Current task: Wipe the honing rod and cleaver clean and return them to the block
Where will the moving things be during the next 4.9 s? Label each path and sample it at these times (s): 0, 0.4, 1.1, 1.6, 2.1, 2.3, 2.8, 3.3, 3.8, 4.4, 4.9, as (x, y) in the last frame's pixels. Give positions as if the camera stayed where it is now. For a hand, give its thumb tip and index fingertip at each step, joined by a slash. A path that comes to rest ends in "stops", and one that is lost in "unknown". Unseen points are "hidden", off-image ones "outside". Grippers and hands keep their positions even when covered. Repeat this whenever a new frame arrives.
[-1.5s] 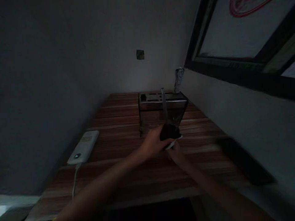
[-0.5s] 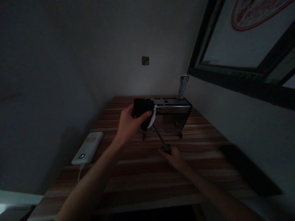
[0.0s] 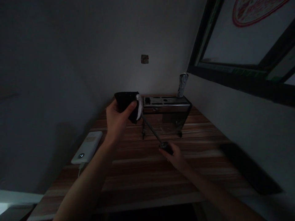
steel honing rod: (153, 131) (148, 131) (155, 126) (155, 127) (154, 128) (153, 129) (154, 131) (154, 131) (162, 127) (168, 122) (168, 122)
black and white folded cloth: (130, 106) (111, 98) (126, 103) (130, 105) (135, 106) (134, 107) (137, 108) (140, 109) (161, 125) (172, 138) (171, 138)
left hand: (135, 103)/(131, 100) (117, 94)/(116, 92) (127, 100)/(128, 98) (127, 102)/(130, 100) (137, 105)/(136, 103) (137, 105)/(136, 103) (139, 104)/(137, 104) (143, 106)/(139, 105) (164, 123)/(160, 120) (174, 139)/(172, 131) (173, 140)/(173, 132)
right hand: (160, 150)/(160, 147) (160, 151)/(162, 150) (165, 148)/(165, 148) (167, 147)/(164, 146) (166, 147)/(164, 147) (164, 146)/(163, 148) (161, 148)/(161, 148) (159, 149)/(160, 150) (160, 147)/(163, 153) (164, 148)/(165, 149) (165, 148)/(166, 146)

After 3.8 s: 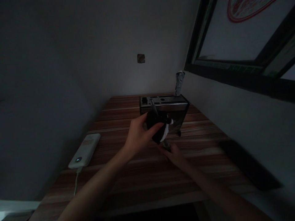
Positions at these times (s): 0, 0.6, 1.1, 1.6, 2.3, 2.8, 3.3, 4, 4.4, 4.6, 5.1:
steel honing rod: (160, 127) (166, 121) (167, 121) (160, 124) (152, 130) (153, 129) (157, 129) (163, 120) (164, 122) (164, 122) (161, 119)
black and white folded cloth: (159, 125) (171, 137) (170, 137) (161, 127) (129, 108) (133, 108) (146, 115) (167, 134) (170, 137) (170, 137) (163, 131)
left hand: (161, 123)/(158, 120) (172, 138)/(171, 130) (172, 139)/(171, 132) (163, 126)/(161, 121) (133, 104)/(130, 100) (139, 106)/(135, 102) (151, 113)/(148, 110) (169, 134)/(167, 128) (172, 141)/(170, 129) (172, 140)/(170, 129) (167, 131)/(165, 122)
right hand: (159, 148)/(162, 153) (163, 148)/(165, 149) (164, 147)/(165, 145) (160, 147)/(163, 151) (157, 150)/(163, 155) (157, 149)/(164, 155) (158, 149)/(164, 154) (162, 149)/(164, 151) (164, 149)/(166, 150) (163, 148)/(166, 150) (160, 147)/(163, 151)

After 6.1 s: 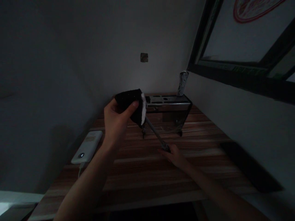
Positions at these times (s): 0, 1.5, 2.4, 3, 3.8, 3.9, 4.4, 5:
steel honing rod: (153, 129) (163, 124) (167, 121) (164, 120) (154, 130) (154, 130) (155, 130) (161, 127)
black and white folded cloth: (133, 106) (162, 125) (172, 136) (169, 133) (135, 108) (134, 107) (138, 108) (157, 121)
left hand: (137, 102)/(133, 98) (166, 124)/(162, 116) (174, 138)/(171, 128) (170, 132)/(167, 124) (139, 105)/(134, 101) (137, 104)/(133, 102) (144, 106)/(138, 103) (163, 120)/(158, 115)
right hand: (158, 150)/(166, 155) (161, 147)/(164, 152) (166, 149)/(167, 149) (163, 148)/(164, 149) (158, 150)/(165, 155) stops

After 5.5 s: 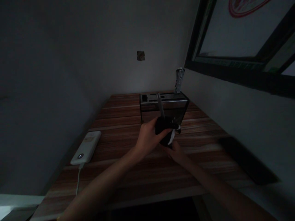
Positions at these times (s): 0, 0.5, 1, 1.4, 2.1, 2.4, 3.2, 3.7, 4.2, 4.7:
steel honing rod: (164, 118) (166, 119) (167, 119) (165, 118) (154, 129) (152, 129) (159, 129) (164, 118) stops
black and white folded cloth: (166, 130) (171, 135) (172, 136) (168, 131) (133, 107) (129, 106) (150, 115) (168, 131) (171, 135) (169, 133)
left hand: (169, 129)/(165, 123) (173, 138)/(170, 128) (172, 137)/(169, 130) (169, 131)/(167, 125) (136, 103)/(131, 101) (132, 103)/(129, 100) (154, 114)/(149, 108) (170, 131)/(167, 123) (172, 138)/(170, 127) (171, 135)/(169, 127)
right hand: (161, 147)/(163, 149) (163, 146)/(166, 146) (164, 145)/(167, 144) (162, 144)/(165, 146) (157, 148)/(166, 153) (157, 149)/(166, 153) (159, 147)/(166, 152) (162, 147)/(165, 149) (164, 146)/(167, 146) (163, 145)/(164, 146)

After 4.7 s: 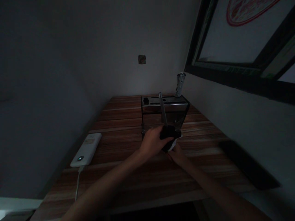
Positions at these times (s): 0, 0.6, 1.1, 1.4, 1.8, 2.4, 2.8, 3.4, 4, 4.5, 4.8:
steel honing rod: (165, 122) (160, 131) (153, 131) (153, 131) (154, 131) (160, 128) (165, 121) (167, 121) (163, 120) (157, 131) (152, 131)
black and white folded cloth: (170, 136) (153, 121) (131, 108) (131, 107) (134, 108) (158, 124) (168, 134) (172, 137) (166, 131) (148, 115) (132, 109)
left hand: (172, 138)/(170, 130) (156, 118)/(153, 112) (135, 104)/(130, 101) (135, 104)/(131, 101) (140, 105)/(136, 103) (162, 121)/(158, 116) (171, 134)/(168, 128) (173, 139)/(171, 130) (167, 130)/(165, 123) (151, 113)/(147, 106) (134, 104)/(129, 101)
right hand: (163, 148)/(165, 149) (159, 149)/(165, 155) (158, 151)/(165, 156) (158, 151)/(166, 156) (158, 151)/(165, 156) (159, 148)/(165, 155) (162, 149)/(165, 152) (165, 149)/(167, 151) (160, 148)/(163, 153) (158, 151)/(164, 157) (157, 153)/(163, 158)

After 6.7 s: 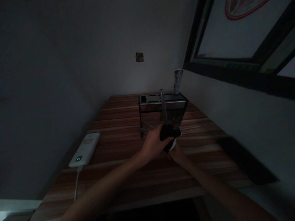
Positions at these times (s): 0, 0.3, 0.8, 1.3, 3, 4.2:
steel honing rod: (166, 120) (166, 120) (161, 118) (155, 130) (164, 119) (162, 120)
black and white folded cloth: (170, 136) (171, 136) (165, 131) (147, 117) (168, 133) (164, 128)
left hand: (172, 137)/(169, 127) (172, 138)/(170, 127) (167, 130)/(164, 123) (151, 113)/(146, 108) (171, 133)/(167, 125) (166, 128)/(161, 121)
right hand: (162, 149)/(165, 148) (163, 148)/(166, 147) (159, 146)/(162, 149) (157, 149)/(163, 155) (161, 148)/(164, 151) (159, 147)/(163, 151)

